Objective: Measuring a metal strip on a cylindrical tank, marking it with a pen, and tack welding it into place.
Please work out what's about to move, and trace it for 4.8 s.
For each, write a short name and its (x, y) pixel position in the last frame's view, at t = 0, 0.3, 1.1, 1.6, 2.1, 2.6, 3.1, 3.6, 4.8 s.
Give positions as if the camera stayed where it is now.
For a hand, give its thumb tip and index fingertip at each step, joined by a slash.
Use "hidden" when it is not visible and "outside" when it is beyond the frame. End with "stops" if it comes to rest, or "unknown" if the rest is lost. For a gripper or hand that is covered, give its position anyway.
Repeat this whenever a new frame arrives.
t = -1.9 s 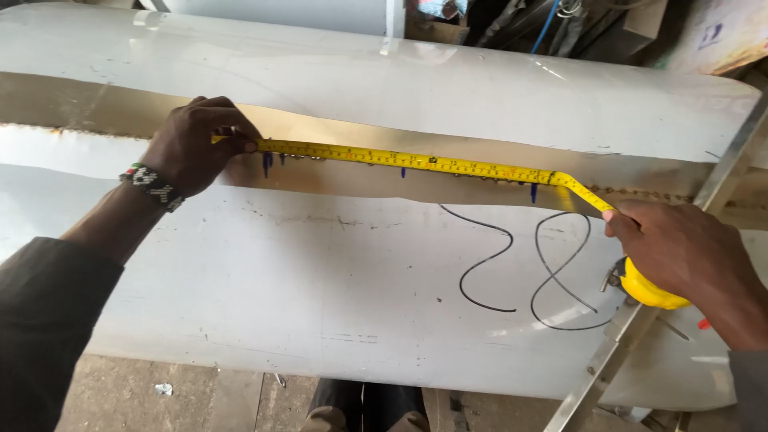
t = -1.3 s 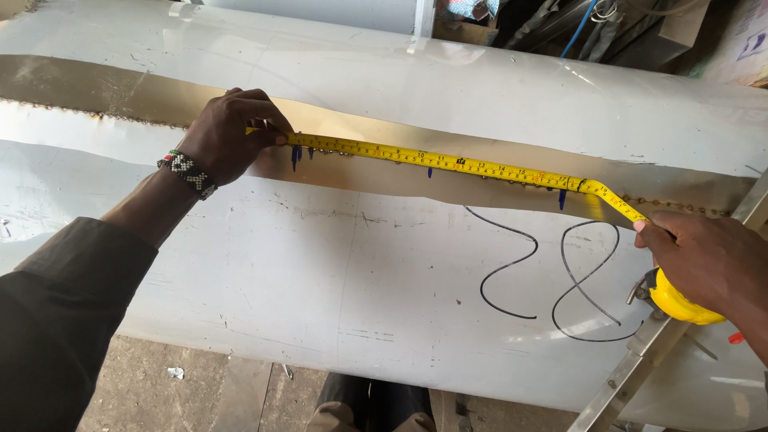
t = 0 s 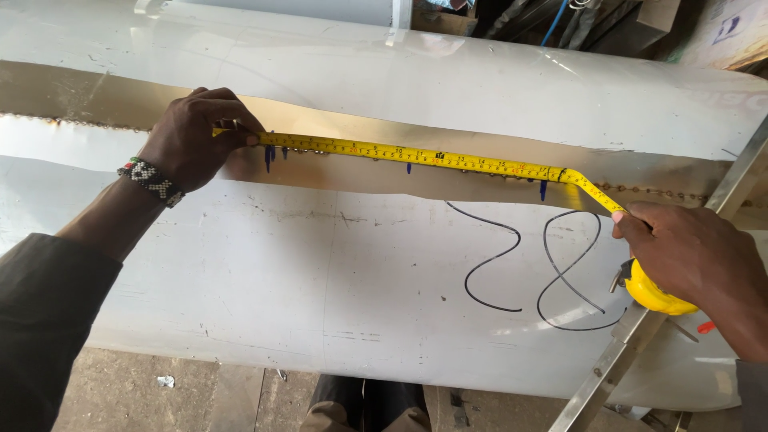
yellow tape measure: (658, 292) (659, 293) (660, 290) (663, 296) (668, 304) (655, 293) (652, 292) (651, 294) (517, 209)
left hand: (251, 137)/(261, 137) (253, 136)/(261, 135) (252, 136)/(260, 133) (254, 135)/(260, 133) (251, 136)/(258, 135) (256, 135)/(262, 136) (260, 140)/(262, 140) (259, 139)/(265, 141) (479, 125)/(445, 36)
right hand: (630, 211)/(619, 240) (630, 213)/(618, 238) (636, 212)/(620, 240) (635, 212)/(621, 243) (635, 217)/(627, 250) (630, 210)/(634, 242) (635, 218)/(641, 246) (637, 220)/(643, 248) (513, 98)/(473, 131)

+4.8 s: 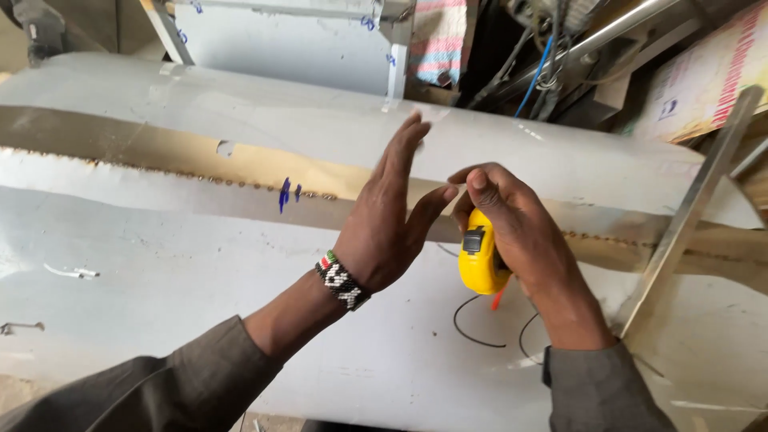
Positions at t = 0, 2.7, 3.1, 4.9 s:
right hand: (474, 173)/(448, 193) outside unknown

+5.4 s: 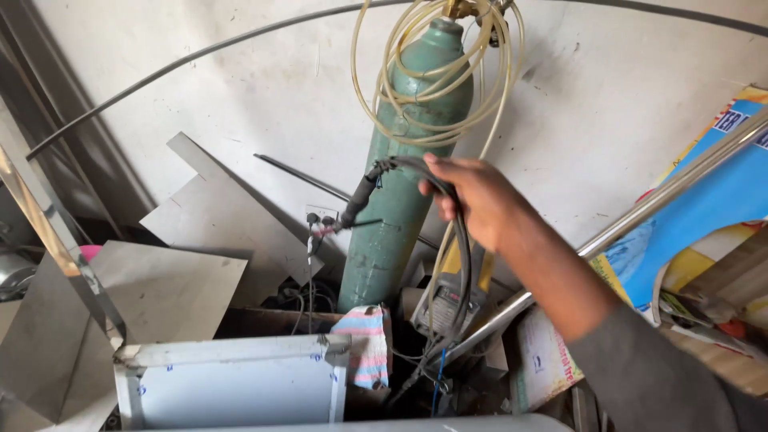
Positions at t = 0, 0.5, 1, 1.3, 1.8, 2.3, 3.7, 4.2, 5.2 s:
black welding torch with cable: (362, 197) (391, 418) outside outside outside outside outside outside outside
right hand: (430, 161)/(426, 173) outside/(503, 384) outside outside outside outside outside outside outside

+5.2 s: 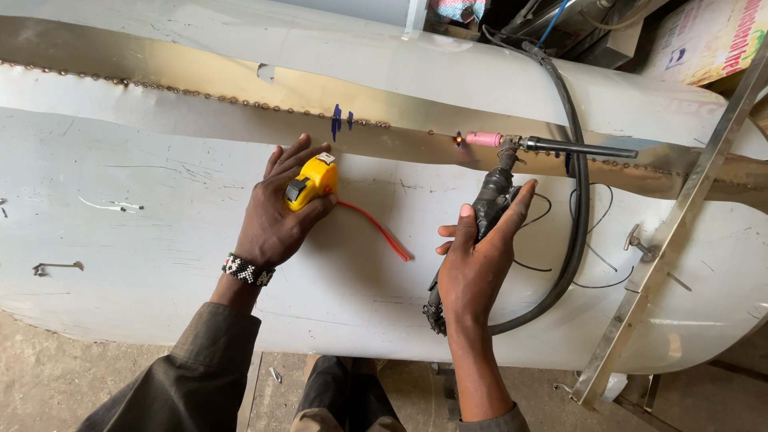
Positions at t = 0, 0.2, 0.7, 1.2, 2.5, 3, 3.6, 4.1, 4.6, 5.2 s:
right hand: (471, 213)/(531, 184) (473, 213)/(533, 184) (470, 211)/(526, 183) (463, 213)/(525, 180) (471, 213)/(536, 183) (468, 211)/(527, 179) (459, 215)/(518, 181) (464, 211)/(530, 180) (461, 210)/(523, 178) (457, 213)/(516, 180)

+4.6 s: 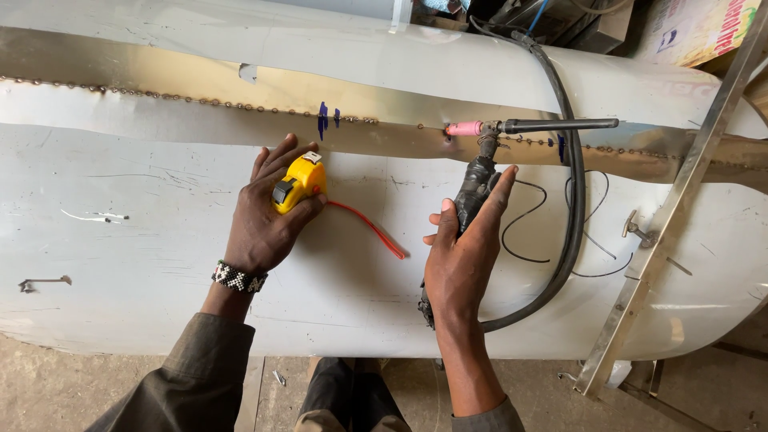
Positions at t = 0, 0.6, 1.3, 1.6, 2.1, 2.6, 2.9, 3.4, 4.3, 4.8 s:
black welding torch with cable: (473, 196) (470, 195) (475, 197) (492, 201) (634, 199) (585, 187) (523, 200) (519, 210) (517, 218) (517, 218)
long square metal bar with sliding clamp: (671, 214) (671, 214) (671, 214) (671, 214) (671, 214) (671, 214) (671, 214) (671, 214) (745, 205) (559, 186)
left hand: (328, 196)/(319, 164) (324, 199)/(317, 163) (329, 196)/(318, 164) (326, 198)/(322, 155) stops
right hand: (453, 205)/(515, 169) (449, 208)/(509, 172) (452, 205)/(522, 169) (470, 198)/(516, 174) (632, 186)/(649, 165) (562, 229)/(614, 174) (505, 248)/(528, 204) (505, 250)/(552, 211) (742, 217)/(736, 212) (683, 366)/(617, 342)

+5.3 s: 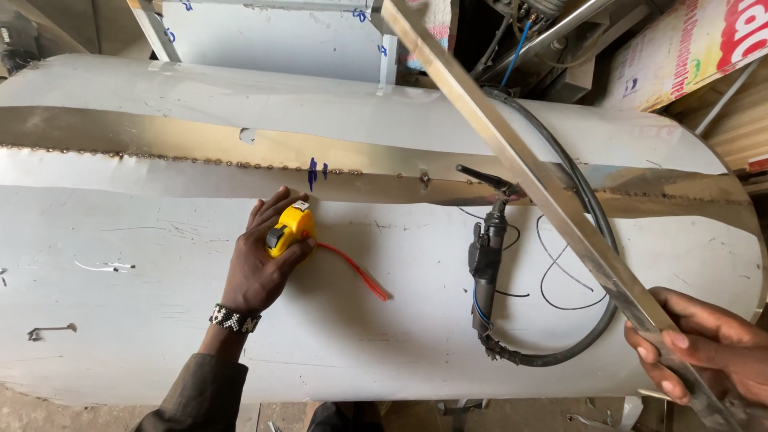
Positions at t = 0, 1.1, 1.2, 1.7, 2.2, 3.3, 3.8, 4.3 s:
long square metal bar with sliding clamp: (576, 228) (601, 51) (616, 59) (622, 97) (618, 107) hidden (634, 179) (628, 207)
left hand: (310, 242)/(308, 201) (310, 240)/(309, 206) (311, 237)/(309, 207) (312, 238)/(310, 199) (312, 238)/(310, 200) (321, 238)/(312, 203) (318, 237)/(319, 206) (312, 224)/(316, 206)
right hand: (660, 330)/(620, 320) (641, 16)/(636, 13) (658, 25)/(666, 19) (660, 89)/(661, 77) (650, 102)/(654, 88) unknown

